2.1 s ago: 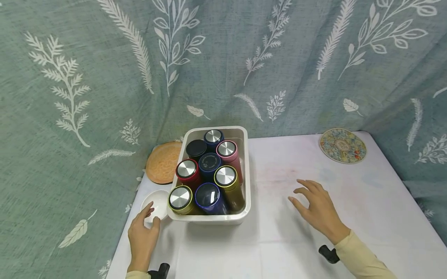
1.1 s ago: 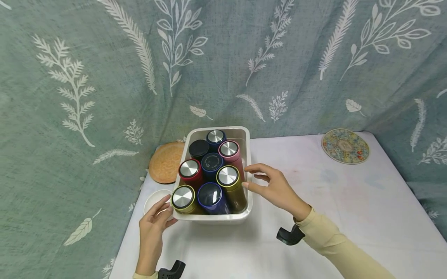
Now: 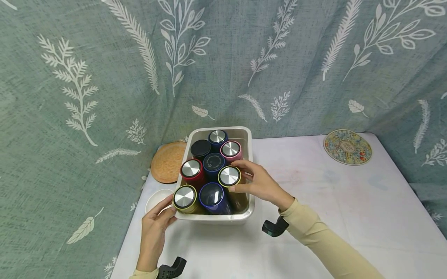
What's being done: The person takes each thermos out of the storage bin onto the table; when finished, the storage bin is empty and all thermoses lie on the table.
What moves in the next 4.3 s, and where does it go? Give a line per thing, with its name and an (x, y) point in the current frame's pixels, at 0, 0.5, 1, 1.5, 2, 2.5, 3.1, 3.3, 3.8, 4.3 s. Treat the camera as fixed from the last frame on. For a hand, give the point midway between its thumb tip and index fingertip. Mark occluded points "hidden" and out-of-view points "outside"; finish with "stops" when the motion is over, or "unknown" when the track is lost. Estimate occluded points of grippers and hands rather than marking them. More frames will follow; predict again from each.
gold thermos with silver lid top: (233, 186) (233, 186) (232, 186) (233, 186) (233, 187) (234, 184) (236, 180) (237, 177) (242, 169) (258, 161)
right hand: (222, 176) (220, 179) (219, 179) (219, 180) (220, 179) (220, 174) (223, 170) (225, 167) (233, 161) (255, 148)

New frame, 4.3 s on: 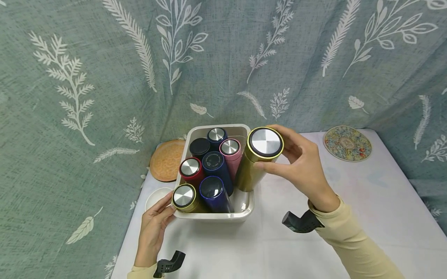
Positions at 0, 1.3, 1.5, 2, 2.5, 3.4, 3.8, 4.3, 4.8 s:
gold thermos with silver lid top: (257, 160) (303, 151) (304, 149) (309, 143) (310, 142) (308, 140) (309, 140) (306, 140) (300, 138)
right hand: (254, 147) (307, 131) (309, 129) (315, 123) (319, 124) (317, 122) (318, 122) (317, 122) (309, 116)

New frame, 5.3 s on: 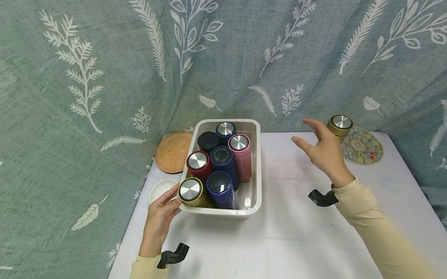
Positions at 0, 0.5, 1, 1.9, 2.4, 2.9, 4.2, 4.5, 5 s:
right hand: (290, 129) (273, 143) (250, 155) (227, 174) (214, 182) (209, 186) (208, 191) stops

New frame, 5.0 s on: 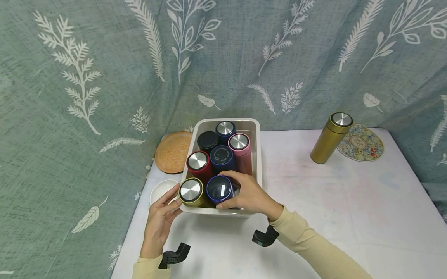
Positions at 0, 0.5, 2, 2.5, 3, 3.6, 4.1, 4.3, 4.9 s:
glossy blue thermos with black lid top: (221, 192) (221, 191) (231, 187) (240, 183) (257, 175) (272, 168) (285, 163) (290, 162) (291, 168)
right hand: (209, 192) (209, 191) (219, 186) (229, 180) (248, 173) (266, 164) (281, 158) (286, 156) (280, 157)

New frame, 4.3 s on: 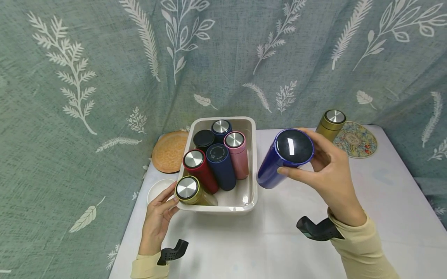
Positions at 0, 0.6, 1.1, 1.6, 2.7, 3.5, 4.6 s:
glossy blue thermos with black lid top: (283, 158) (284, 164) (287, 164) (293, 155) (306, 143) (305, 142) (303, 140)
right hand: (278, 152) (274, 153) (276, 152) (287, 142) (301, 130) (300, 128) (297, 124)

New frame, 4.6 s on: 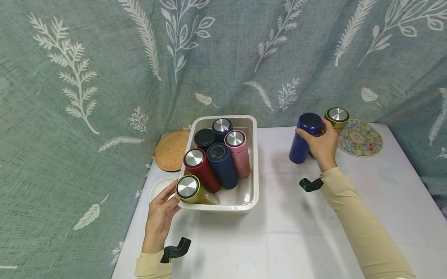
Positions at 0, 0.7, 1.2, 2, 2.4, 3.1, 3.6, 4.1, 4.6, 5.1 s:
right hand: (298, 123) (299, 123) (298, 123) (300, 118) (291, 114) (266, 115) (249, 123) (236, 129) (228, 137) (225, 140)

